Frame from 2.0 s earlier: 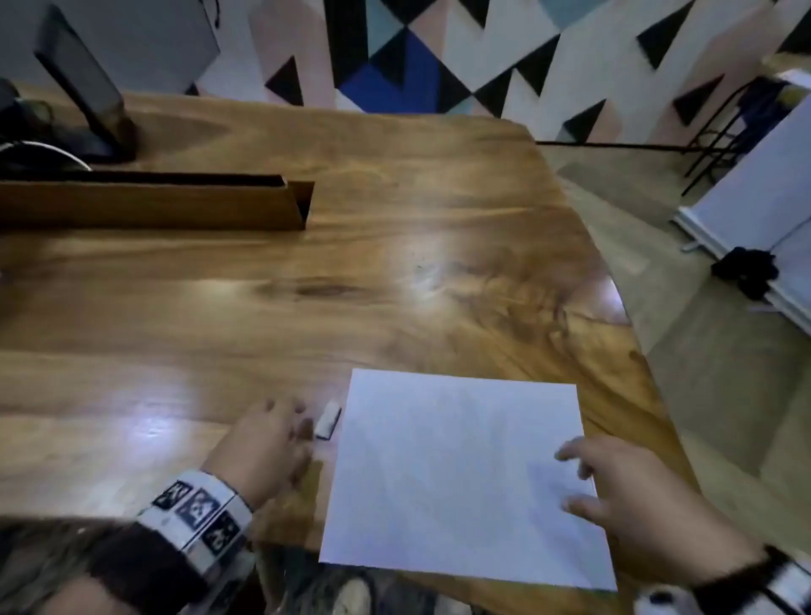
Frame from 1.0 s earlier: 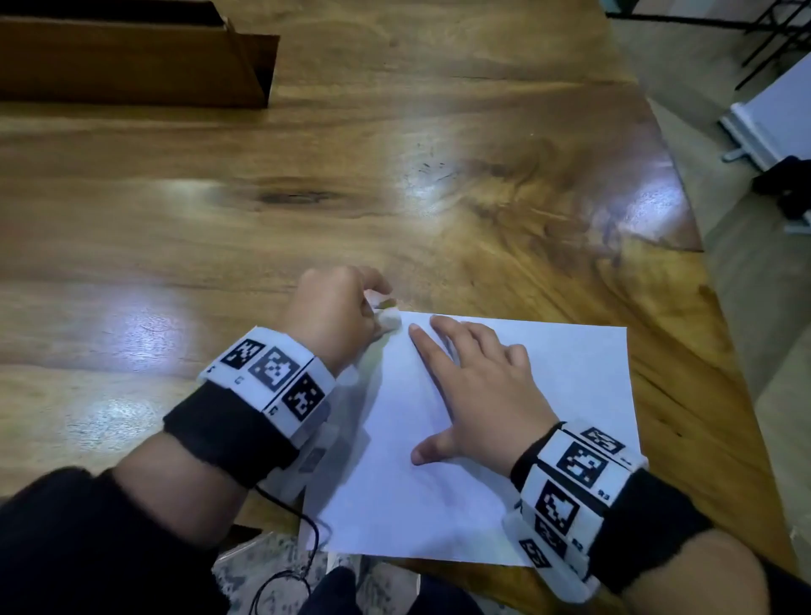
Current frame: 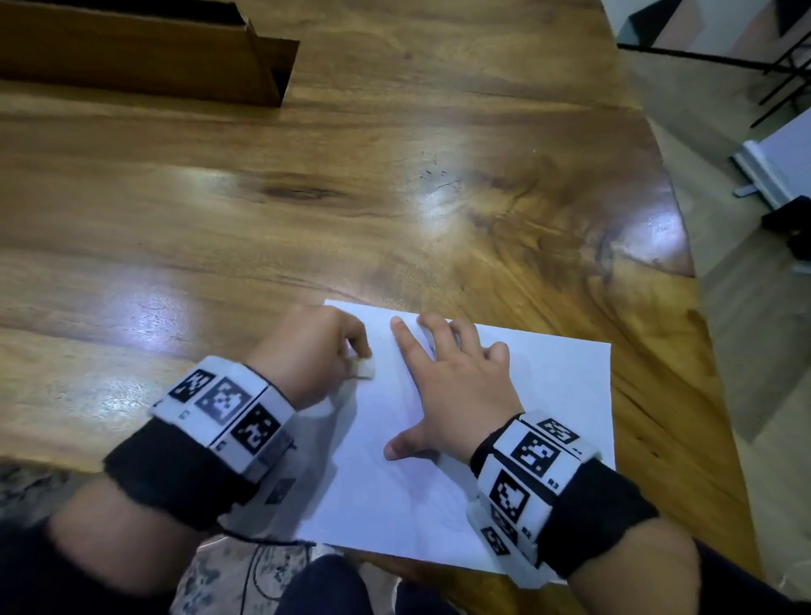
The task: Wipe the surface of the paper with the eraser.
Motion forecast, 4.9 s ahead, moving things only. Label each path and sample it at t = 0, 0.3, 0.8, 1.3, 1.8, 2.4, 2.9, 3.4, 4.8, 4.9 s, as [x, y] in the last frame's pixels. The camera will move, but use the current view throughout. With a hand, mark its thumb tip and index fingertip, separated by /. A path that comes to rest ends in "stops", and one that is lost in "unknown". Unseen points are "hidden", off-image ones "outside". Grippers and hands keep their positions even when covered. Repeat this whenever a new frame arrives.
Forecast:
small white eraser: [362, 368] [346, 399] [342, 398] [347, 369] [343, 326] [358, 356] [379, 338] [360, 383] [381, 355] [392, 336]
white sheet of paper: [450, 434] [449, 433] [448, 433] [450, 433] [451, 434] [450, 434] [448, 436] [460, 443] [458, 448] [461, 450]
left hand: [365, 357]/[371, 350] [349, 394]/[356, 384] [355, 392]/[352, 386] [357, 367]/[359, 358] [348, 319]/[350, 315] [358, 362]/[368, 357] [381, 331]/[383, 327] [365, 386]/[361, 382] [389, 348]/[385, 341] [404, 332]/[396, 326]
right hand: [382, 449]/[392, 314] [383, 452]/[381, 317] [383, 452]/[376, 313] [382, 452]/[375, 314] [386, 453]/[374, 314] [381, 450]/[378, 309] [377, 446]/[406, 308] [387, 453]/[423, 318] [402, 426]/[413, 317] [395, 426]/[413, 317]

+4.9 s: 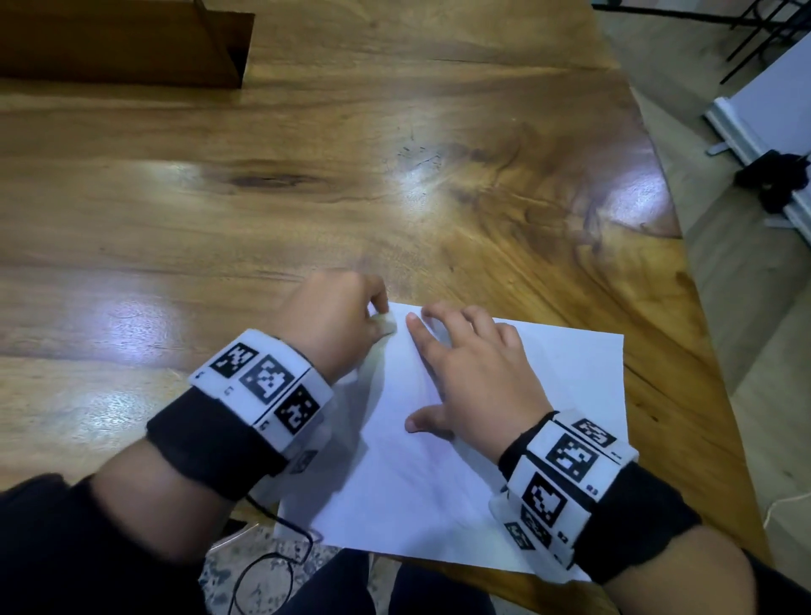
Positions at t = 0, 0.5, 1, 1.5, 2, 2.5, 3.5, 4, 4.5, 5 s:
small white eraser: [384, 325] [389, 324] [389, 340] [380, 349] [365, 403] [365, 402] [359, 377] [352, 445] [366, 356] [359, 448]
left hand: [396, 319]/[387, 314] [390, 328]/[393, 323] [391, 340]/[393, 333] [385, 345]/[378, 340] [356, 407]/[359, 415] [383, 403]/[364, 412] [365, 374]/[353, 377] [345, 429]/[357, 431] [375, 349]/[368, 349] [367, 449]/[358, 447]
right hand: [395, 417]/[403, 303] [394, 419]/[404, 304] [394, 419]/[404, 304] [392, 421]/[404, 304] [429, 405]/[363, 295] [435, 425]/[370, 300] stops

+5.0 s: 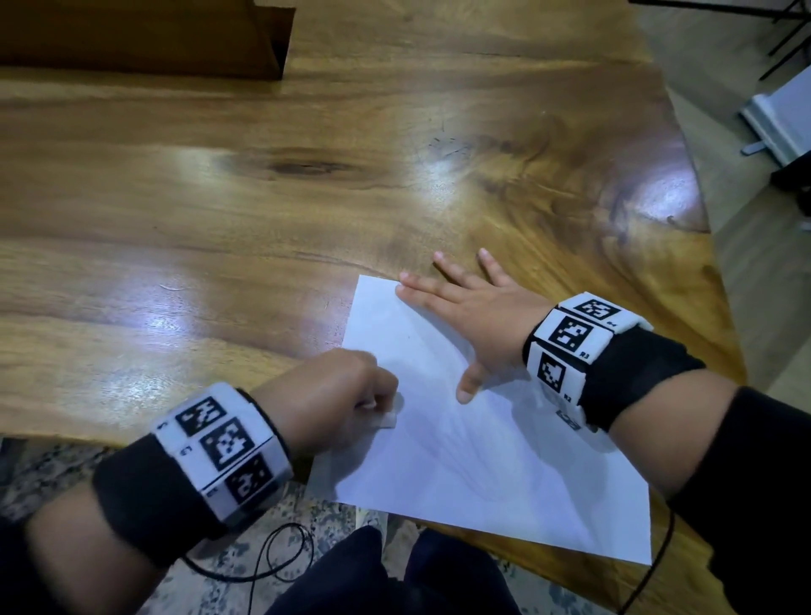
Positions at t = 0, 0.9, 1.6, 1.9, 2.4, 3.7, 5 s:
small white eraser: [387, 417] [380, 373] [404, 366] [411, 357] [411, 390] [419, 379] [425, 306]
left hand: [394, 418]/[385, 416] [389, 372]/[378, 374] [417, 359]/[405, 362] [420, 358]/[411, 360] [411, 393]/[397, 393] [420, 387]/[425, 391] [429, 299]/[427, 293]
right hand: [454, 399]/[398, 280] [454, 400]/[398, 281] [454, 399]/[398, 281] [454, 400]/[398, 280] [455, 401]/[397, 282] [456, 401]/[398, 280] [482, 380]/[429, 285]

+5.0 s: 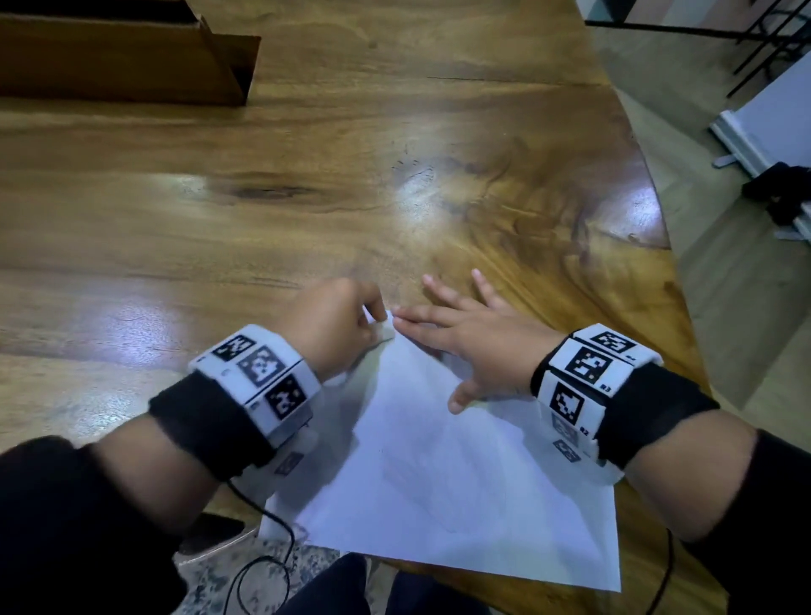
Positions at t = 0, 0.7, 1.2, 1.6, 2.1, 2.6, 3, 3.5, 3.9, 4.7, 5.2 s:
small white eraser: [384, 331] [384, 336] [401, 395] [406, 417] [396, 357] [397, 413] [415, 385] [407, 380] [407, 390] [410, 417] [416, 393]
left hand: [388, 323]/[385, 317] [385, 332]/[385, 328] [412, 396]/[397, 401] [419, 419]/[403, 424] [395, 358]/[393, 356] [395, 413]/[386, 415] [424, 377]/[413, 384] [406, 378]/[406, 377] [412, 388]/[402, 390] [401, 425]/[398, 430] [411, 385]/[411, 398]
right hand: [445, 405]/[389, 309] [445, 405]/[391, 309] [446, 406]/[392, 309] [447, 406]/[393, 309] [446, 407]/[392, 310] [446, 399]/[401, 316] stops

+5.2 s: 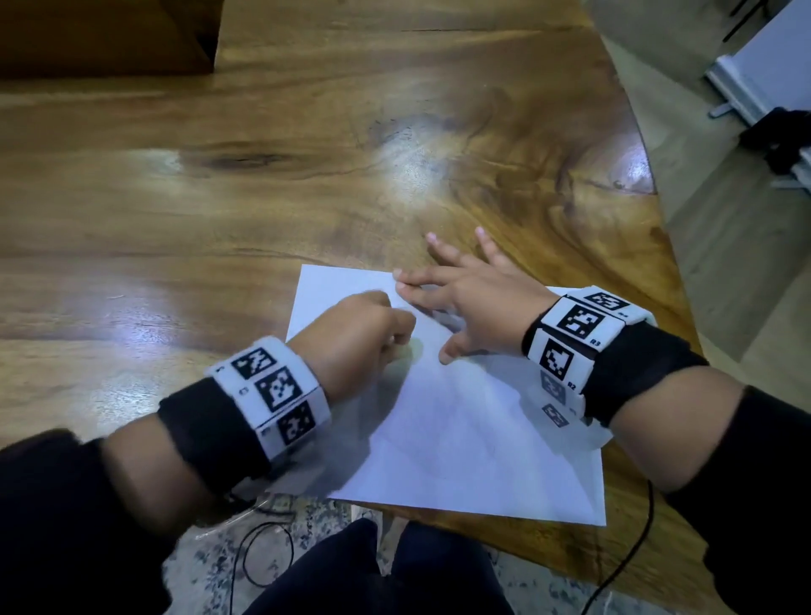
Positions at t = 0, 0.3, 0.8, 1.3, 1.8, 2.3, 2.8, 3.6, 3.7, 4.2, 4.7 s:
small white eraser: [404, 351] [387, 396] [388, 414] [381, 380] [394, 405] [397, 456] [408, 392] [413, 411] [408, 411] [370, 388] [385, 285]
white sheet of paper: [437, 387] [438, 388] [436, 388] [437, 388] [436, 387] [435, 388] [437, 388] [439, 388] [439, 390] [431, 391] [408, 387]
left hand: [398, 343]/[399, 356] [396, 398]/[389, 388] [394, 413]/[387, 419] [386, 390]/[364, 398] [395, 404]/[379, 413] [395, 460]/[381, 465] [410, 396]/[400, 403] [402, 423]/[400, 421] [409, 412]/[408, 409] [353, 391]/[370, 384] [391, 276]/[388, 260]
right hand: [434, 354]/[388, 276] [435, 364]/[391, 275] [437, 373]/[391, 273] [437, 373]/[391, 273] [439, 374]/[392, 274] [438, 374]/[393, 272] [438, 375]/[392, 274] [437, 374]/[392, 272] [437, 374]/[402, 268] [437, 374]/[417, 267] [414, 383]/[394, 276]

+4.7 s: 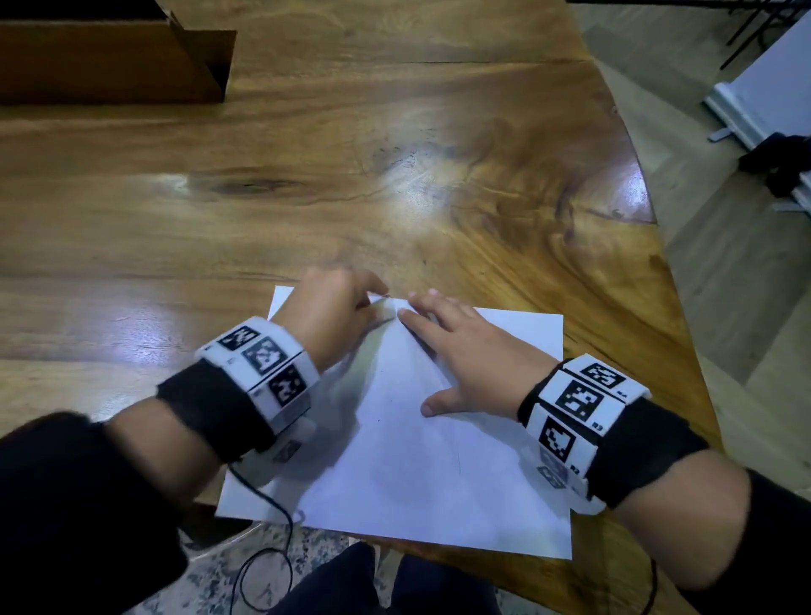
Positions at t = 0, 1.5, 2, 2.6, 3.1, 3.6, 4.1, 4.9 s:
small white eraser: [385, 311] [397, 320] [387, 335] [397, 340] [407, 340] [397, 395] [385, 434] [382, 457]
left hand: [392, 302]/[389, 286] [394, 308]/[398, 307] [391, 327]/[384, 325] [397, 333]/[399, 332] [407, 328]/[405, 332] [398, 395]/[382, 402] [384, 444]/[368, 452] [374, 470]/[361, 477]
right hand: [413, 410]/[394, 302] [414, 412]/[407, 303] [422, 407]/[418, 299] [416, 409]/[409, 302] stops

